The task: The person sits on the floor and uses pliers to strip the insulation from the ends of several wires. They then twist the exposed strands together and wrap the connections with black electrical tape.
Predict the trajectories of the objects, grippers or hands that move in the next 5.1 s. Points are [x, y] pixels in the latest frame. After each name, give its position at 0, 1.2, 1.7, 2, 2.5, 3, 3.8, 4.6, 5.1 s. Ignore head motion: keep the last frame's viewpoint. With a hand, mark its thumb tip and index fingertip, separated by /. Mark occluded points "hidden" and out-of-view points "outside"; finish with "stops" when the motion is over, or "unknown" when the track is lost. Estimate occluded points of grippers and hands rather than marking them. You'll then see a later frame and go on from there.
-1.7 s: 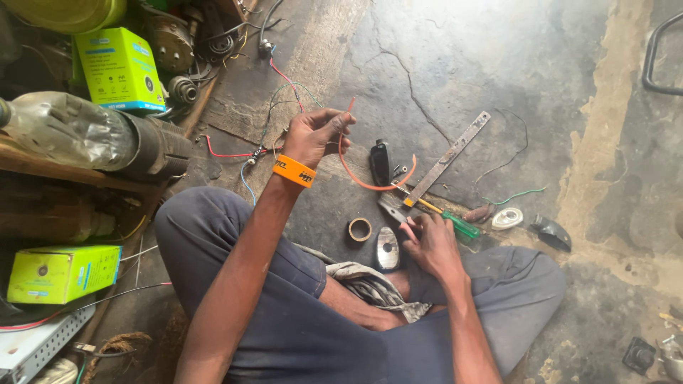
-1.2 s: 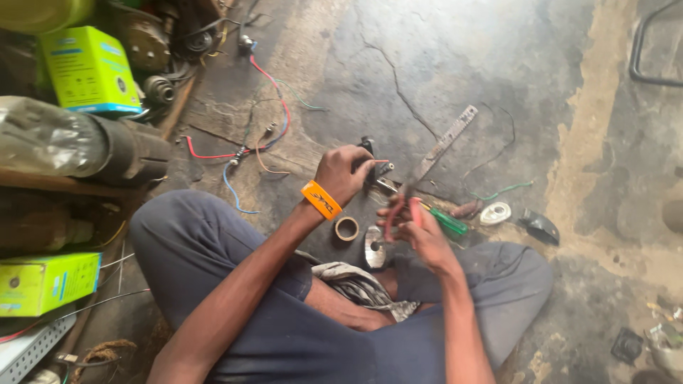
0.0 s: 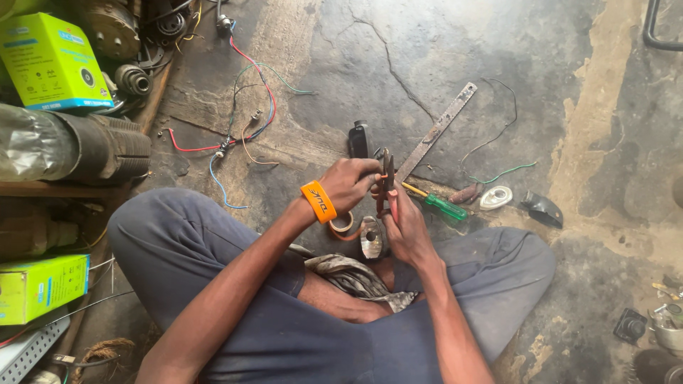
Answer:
red-handled pliers: [387, 190] [382, 191] [383, 191] [383, 192] [386, 195] [383, 197] [386, 193] [477, 185] [383, 205]
orange wire: [347, 237] [365, 208] [349, 236] [366, 216] [371, 213] [372, 198] [374, 176] [337, 149] [360, 162]
left hand: [375, 176]/[379, 174] [376, 178]/[375, 176] [376, 176]/[379, 173] [378, 177]/[374, 174] [376, 158]/[384, 169] [370, 169]/[369, 159] [376, 183]/[367, 176] [359, 166]/[339, 159] [377, 189]/[363, 175]
right hand: [389, 213]/[382, 176] [378, 208]/[376, 187] [377, 203]/[378, 180] [376, 206]/[376, 184] [378, 197]/[380, 176] [374, 197]/[372, 192] [380, 206]/[375, 199] [463, 186]/[457, 176] [385, 223]/[394, 195]

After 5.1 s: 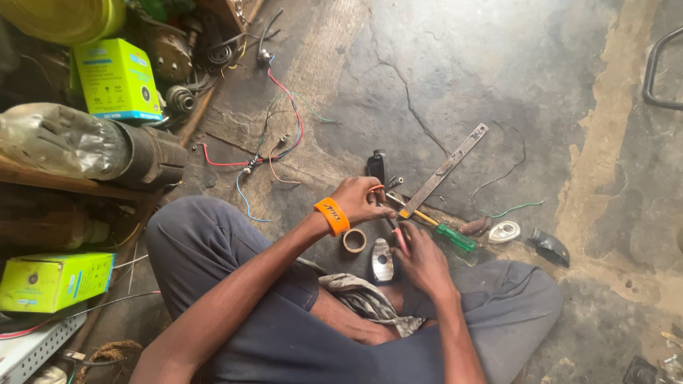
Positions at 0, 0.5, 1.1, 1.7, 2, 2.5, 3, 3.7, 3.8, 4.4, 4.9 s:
orange wire: [375, 189] [382, 225] [391, 197] [384, 199] [373, 241] [429, 220] [416, 198] [449, 288] [400, 246] [461, 278] [363, 189]
left hand: [390, 216]/[376, 201] [377, 240]/[380, 222] [394, 209]/[393, 202] [369, 202]/[363, 205] [352, 209]/[347, 204] [379, 230]/[372, 245] [363, 175]/[364, 190] [378, 272]/[376, 278] [379, 235]/[383, 243] [393, 270]/[392, 274] [341, 131]/[349, 139]
right hand: [395, 250]/[404, 222] [386, 239]/[391, 221] [398, 232]/[395, 234] [419, 235]/[411, 235] [403, 259]/[404, 262] [489, 214]/[484, 214] [472, 210]/[467, 214] [449, 216]/[445, 216] [394, 236]/[389, 233] [492, 215]/[483, 219] [393, 247]/[388, 250]

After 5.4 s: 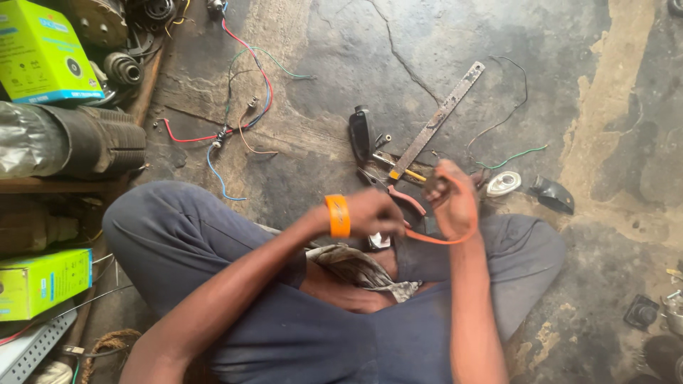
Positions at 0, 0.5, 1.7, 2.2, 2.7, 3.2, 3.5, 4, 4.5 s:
orange wire: [461, 239] [376, 149] [342, 162] [331, 151] [327, 135] [273, 162] stops
small bulb socket with short wire: [383, 141] [383, 141] [383, 141] [383, 141] [383, 141] [369, 136] [361, 133] [348, 127] [353, 123]
left hand: [398, 232]/[400, 230] [374, 168]/[371, 166] [331, 145]/[317, 150] [315, 144]/[299, 139] [357, 177]/[351, 164] [324, 162]/[324, 163] [354, 158]/[344, 153] [352, 117]/[356, 120] [350, 121]/[353, 122]
right hand: [444, 168]/[439, 171] [381, 186]/[376, 196] [418, 168]/[406, 176] [420, 170]/[411, 174] [422, 169]/[415, 173] [394, 154]/[392, 140] [407, 156]/[406, 151] [397, 184]/[396, 179] [391, 212]/[408, 190]

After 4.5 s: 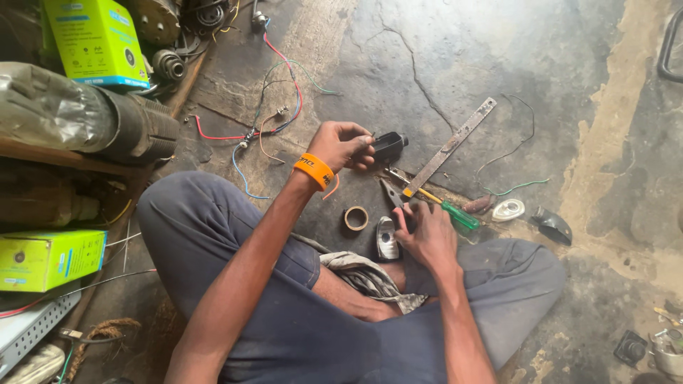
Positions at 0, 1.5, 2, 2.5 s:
red-handled pliers: [399, 208] [400, 191] [410, 194] [407, 189]
small bulb socket with short wire: [372, 140] [387, 181] [390, 187] [393, 181]
left hand: [369, 138]/[371, 140] [387, 175]/[388, 172] [396, 179]/[400, 181] [395, 177]/[394, 178]
right hand: [396, 229]/[415, 209] [394, 214]/[390, 190] [403, 202]/[418, 168] [394, 207]/[391, 185]

